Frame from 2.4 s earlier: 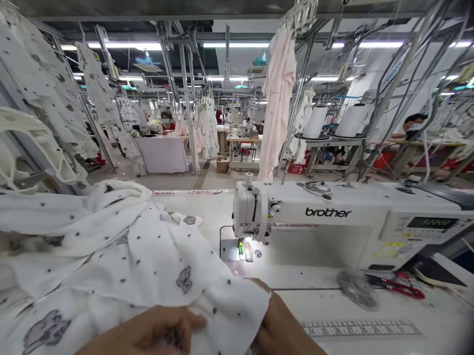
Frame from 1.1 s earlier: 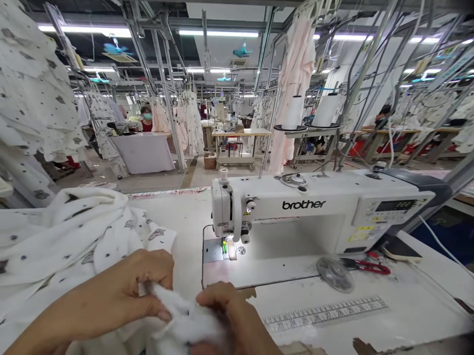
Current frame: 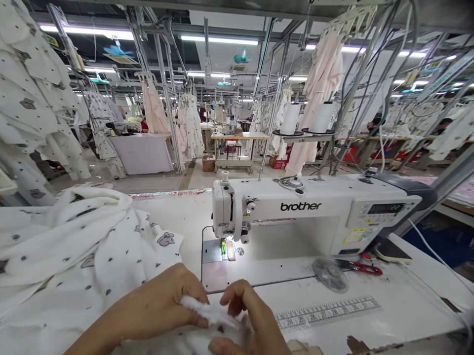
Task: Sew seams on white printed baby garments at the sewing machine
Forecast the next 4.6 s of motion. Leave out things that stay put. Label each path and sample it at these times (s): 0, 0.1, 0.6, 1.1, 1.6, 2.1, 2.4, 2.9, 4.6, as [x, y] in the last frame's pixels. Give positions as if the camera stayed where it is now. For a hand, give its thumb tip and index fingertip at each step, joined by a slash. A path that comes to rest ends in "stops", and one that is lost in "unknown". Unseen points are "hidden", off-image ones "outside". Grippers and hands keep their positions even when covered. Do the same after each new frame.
white printed baby garment: [89, 264] [88, 265] [90, 260] [97, 260] [110, 259] [112, 258] [114, 258] [131, 244] [149, 234]
left hand: [208, 327]/[197, 334] [209, 324]/[199, 331] [189, 290]/[203, 284] [204, 292]/[198, 299] [227, 314]/[227, 294] [218, 314]/[216, 295] [220, 318]/[220, 300] [223, 275]/[219, 273] [212, 235]/[216, 241]
right hand: [213, 343]/[221, 305] [201, 350]/[211, 296] [215, 316]/[216, 307] [217, 319]/[217, 314] [226, 308]/[225, 308] [229, 311]/[233, 312] [234, 297]/[222, 294] [232, 298]/[225, 296] [230, 270]/[225, 268]

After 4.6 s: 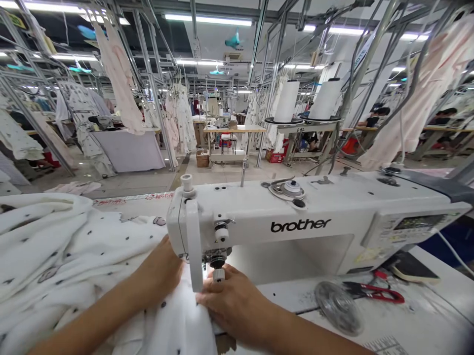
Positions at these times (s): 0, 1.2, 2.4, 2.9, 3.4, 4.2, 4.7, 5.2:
white printed baby garment: [83, 268] [90, 278] [78, 272] [73, 276] [73, 282] [69, 281] stops
left hand: [184, 256]/[190, 264] [185, 277]/[193, 279] [168, 300]/[203, 289] [166, 326]/[205, 311] [175, 310]/[191, 300] [188, 311]/[203, 311] [194, 312]/[207, 309] [191, 310]/[206, 309]
right hand: [205, 307]/[198, 305] [214, 296]/[213, 298] [211, 303]/[210, 291] [210, 301]/[213, 288] [210, 337]/[205, 322] [210, 337]/[215, 326] [210, 336]/[212, 327] [209, 310]/[203, 296]

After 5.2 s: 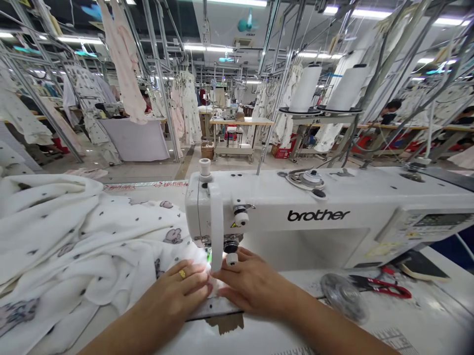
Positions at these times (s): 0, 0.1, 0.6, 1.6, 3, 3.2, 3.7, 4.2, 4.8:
white printed baby garment: [89, 254] [89, 254] [92, 253] [92, 252] [84, 253] [88, 254] [98, 249] [92, 252] [88, 251]
left hand: [203, 289]/[215, 290] [202, 290]/[216, 289] [196, 275]/[213, 276] [198, 281]/[210, 277] [192, 285]/[212, 278] [189, 283]/[213, 276] [191, 276]/[212, 274] [194, 270]/[213, 266] [192, 274]/[212, 269]
right hand: [219, 291]/[212, 278] [218, 292]/[214, 282] [217, 288]/[221, 276] [218, 277]/[219, 283] [216, 283]/[211, 280] [218, 283]/[216, 284] [219, 280]/[221, 284] [217, 279]/[218, 275] [216, 278]/[216, 278]

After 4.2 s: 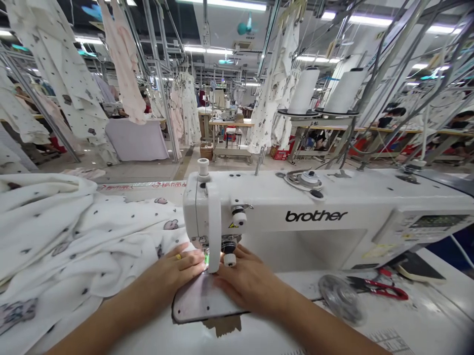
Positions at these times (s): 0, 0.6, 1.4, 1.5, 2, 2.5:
right hand: [215, 280]/[217, 276] [214, 279]/[214, 279] [216, 279]/[222, 284] [216, 278]/[221, 284] [216, 281]/[220, 279] [214, 281]/[217, 273]

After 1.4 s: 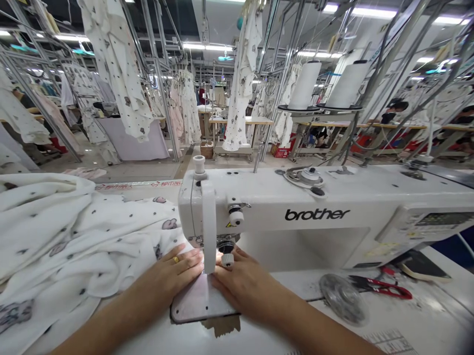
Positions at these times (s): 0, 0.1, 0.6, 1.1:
right hand: [215, 279]/[221, 284] [215, 278]/[220, 284] [215, 281]/[219, 278] [213, 281]/[216, 273]

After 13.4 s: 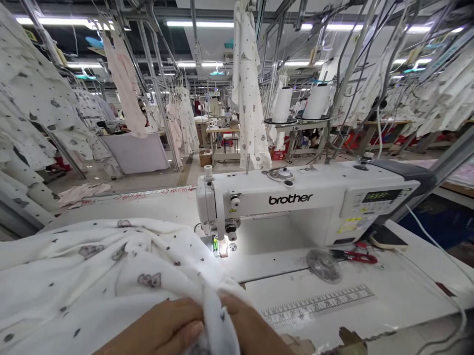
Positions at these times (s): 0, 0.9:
white printed baby garment: [111, 281] [150, 291]
left hand: [200, 316]/[202, 327] [201, 268]/[194, 274]

